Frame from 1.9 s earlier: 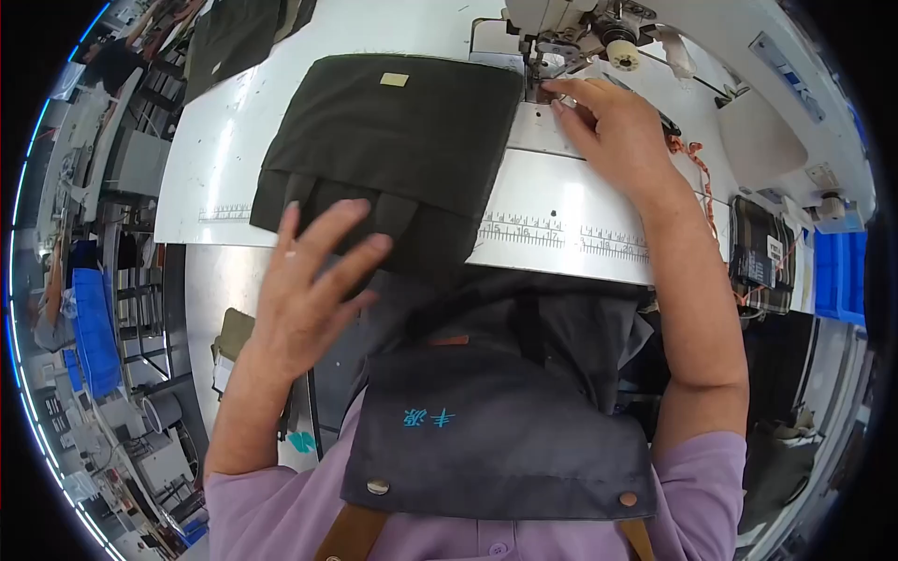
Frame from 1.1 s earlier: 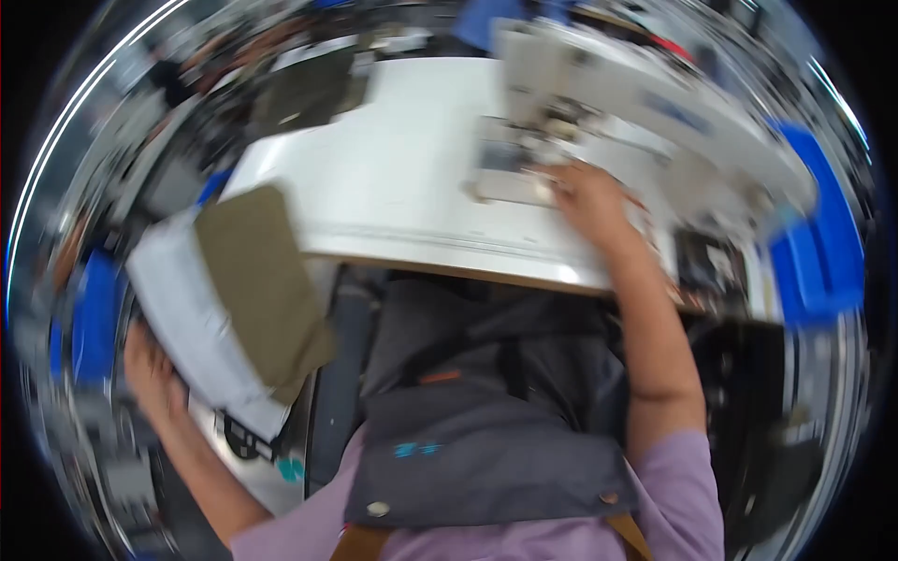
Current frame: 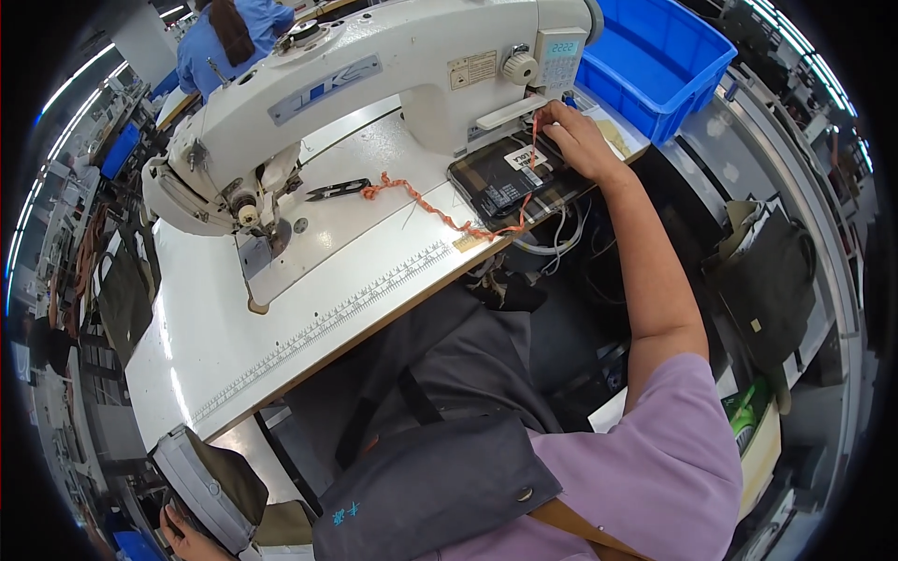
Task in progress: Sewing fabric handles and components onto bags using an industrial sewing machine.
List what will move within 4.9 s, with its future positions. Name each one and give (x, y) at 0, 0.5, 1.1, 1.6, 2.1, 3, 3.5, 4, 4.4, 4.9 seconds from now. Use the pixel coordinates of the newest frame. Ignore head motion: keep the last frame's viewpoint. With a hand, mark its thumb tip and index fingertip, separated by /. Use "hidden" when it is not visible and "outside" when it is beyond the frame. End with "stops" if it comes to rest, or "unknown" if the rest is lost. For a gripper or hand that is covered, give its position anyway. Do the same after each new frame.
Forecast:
dark olive bag panel with handle: (208, 488) (220, 480) (222, 475) (220, 471) (224, 481) (226, 532) (234, 533) (226, 537) (256, 534) (296, 536)
left hand: (167, 506)/(165, 505) (168, 494)/(166, 497) (169, 490)/(167, 492) (163, 478)/(159, 479) (172, 498)/(168, 495) outside outside (215, 552)/outside (242, 528)/(234, 534) outside
right hand: (547, 126)/(541, 120) (541, 117)/(536, 123) (561, 108)/(547, 105) (563, 204)/(560, 186) (467, 305)/(464, 306) (417, 366)/(414, 365) stops

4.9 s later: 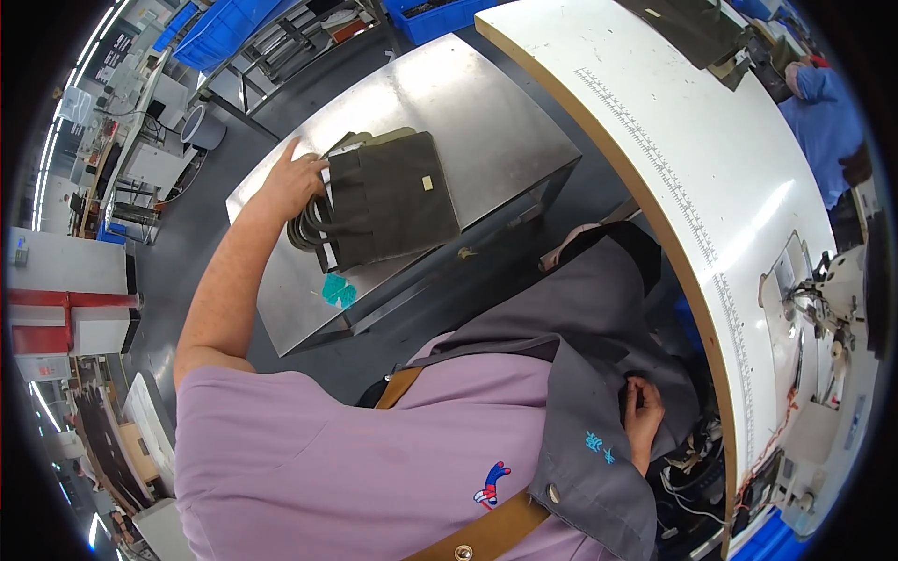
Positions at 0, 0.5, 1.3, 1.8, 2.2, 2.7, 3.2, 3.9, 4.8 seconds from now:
dark olive bag panel with handle: (386, 199) (375, 147) stops
dark olive bag panel with handle: (683, 25) (683, 25) (683, 25) (683, 25) (683, 25) (667, 4) (627, 23) (604, 9) outside
stack of olive and white bag panels: (697, 34) (697, 34) (697, 34) (697, 34) (697, 34) (684, 24) (647, 45) (624, 30) (629, 21)
left hand: (307, 205)/(314, 201) (468, 99)/(471, 83) (724, 52)/(712, 19) (723, 57)/(710, 16) (720, 67)/(714, 29) (685, 50)/(672, 50) (652, 96)/(634, 97) (651, 94)/(623, 85) unknown
right hand: (633, 384)/(633, 379) (643, 389)/(644, 383) (691, 327)/(729, 285) (686, 337)/(717, 300) (685, 337)/(716, 302) (692, 336)/(723, 295) (698, 308)/(731, 258) (639, 109)/(653, 85) (649, 90)/(667, 63)

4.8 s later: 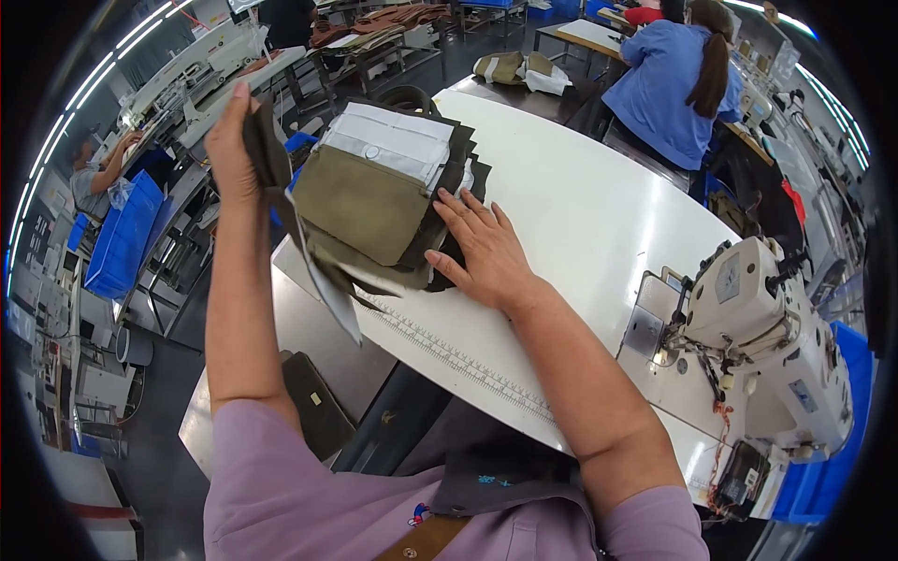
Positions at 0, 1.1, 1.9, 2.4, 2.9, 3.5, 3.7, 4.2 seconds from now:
dark olive bag panel with handle: (292, 210) (563, 400) (569, 392) (580, 394) (580, 392) (575, 391) (576, 392) (582, 396)
black thread snips: (710, 379) (710, 379) (691, 378) (655, 410) (647, 412) stops
left hand: (243, 82)/(258, 101) (613, 412)/(629, 384) (617, 393)/(616, 385) (611, 404)/(618, 398) (612, 398)/(608, 393) (611, 396)/(608, 390) (613, 395)/(610, 390) (596, 427)/(626, 401)
right hand: (429, 255)/(444, 204) (657, 391)/(672, 382) (693, 393)/(694, 377) (648, 420)/(651, 404) (648, 419)/(648, 407) stops

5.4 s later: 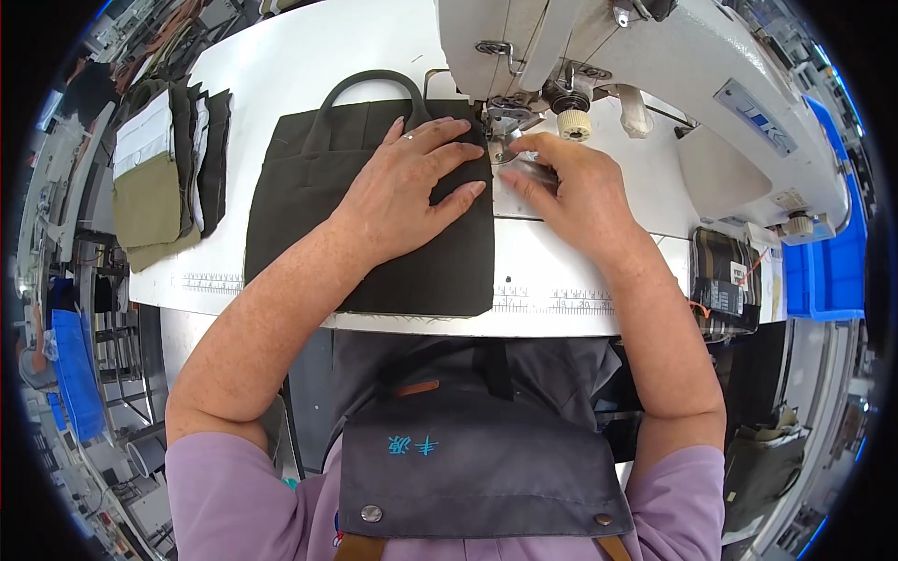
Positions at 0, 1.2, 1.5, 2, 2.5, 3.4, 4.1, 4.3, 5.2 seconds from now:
dark olive bag panel with handle: (372, 208) (375, 187) (377, 184) (376, 183) (375, 182) (378, 177) (376, 179) stops
black thread snips: (533, 171) (520, 187) (532, 180) hidden hidden (543, 149) (522, 172) (527, 174) (509, 157)
left hand: (471, 187)/(472, 151) (471, 168)/(473, 132) (472, 172)/(475, 133) (475, 169)/(476, 129) (471, 175)/(475, 133) (471, 161)/(462, 128) (468, 172)/(442, 170) (465, 172)/(438, 169) (457, 167)/(453, 166)
right hand: (509, 183)/(524, 157) (526, 189)/(502, 150) (524, 185)/(512, 153) (564, 111)/(556, 114) (581, 88)/(558, 106) (523, 149)/(544, 136) (525, 179)/(507, 136) (528, 180)/(525, 145) (519, 168)/(522, 150)

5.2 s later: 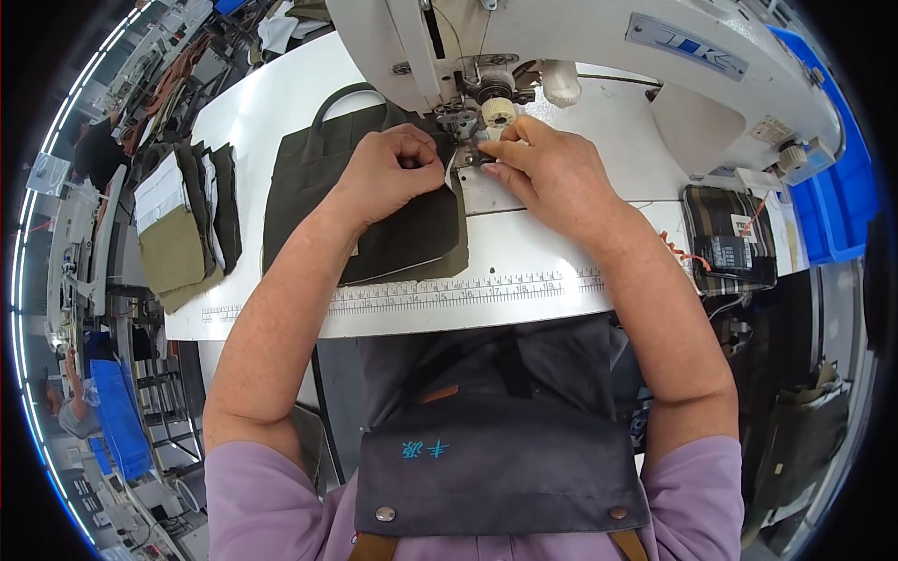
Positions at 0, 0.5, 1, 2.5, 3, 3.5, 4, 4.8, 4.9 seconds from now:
dark olive bag panel with handle: (362, 196) (369, 193) (369, 192) (362, 194) (362, 193) (363, 191) (359, 191) (363, 166) (362, 166)
black thread snips: (481, 158) (474, 169) (474, 171) (469, 172) (471, 171) (486, 187) (500, 202) (502, 182) (503, 172)
left hand: (437, 177)/(434, 178) (450, 218)/(439, 168) (406, 274)/(455, 189) (397, 198)/(429, 173) (423, 206)/(450, 178) (414, 214)/(456, 179) (431, 237)/(464, 190) (447, 201)/(464, 158) (447, 198)/(463, 157)
right hand: (492, 167)/(493, 149) (491, 180)/(494, 177) (483, 177)/(489, 170) (491, 179)/(491, 174) (492, 180)/(493, 175) (489, 180)/(488, 168) (503, 201)/(479, 174) (502, 186)/(484, 155) (507, 183)/(490, 156)

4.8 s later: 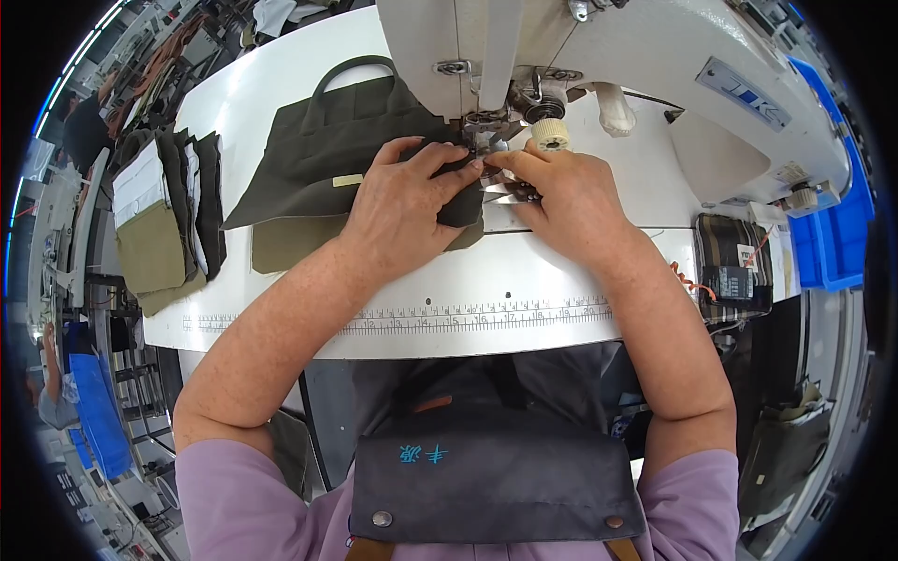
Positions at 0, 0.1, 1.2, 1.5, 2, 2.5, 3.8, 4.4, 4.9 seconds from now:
dark olive bag panel with handle: (365, 165) (363, 166) (363, 171) (366, 170) (366, 169) (359, 170) (348, 130) (347, 130) (342, 225)
black thread snips: (515, 194) (517, 183) (524, 251) (525, 253) (530, 235) (515, 231) (516, 207) (519, 203) hidden
left hand: (454, 210)/(476, 165) (454, 206)/(475, 163) (431, 221)/(450, 209) (438, 235)/(462, 227) (455, 241)/(462, 230) (451, 226)/(464, 196) (407, 167)/(467, 160) (402, 159)/(463, 148) (427, 208)/(454, 157)
right hand: (514, 197)/(497, 162) (520, 195)/(504, 164) (510, 247)/(490, 230) (512, 254)/(501, 238) (517, 235)/(498, 219) (504, 217)/(487, 209) (518, 206)/(486, 165) (517, 206)/(491, 164) unknown

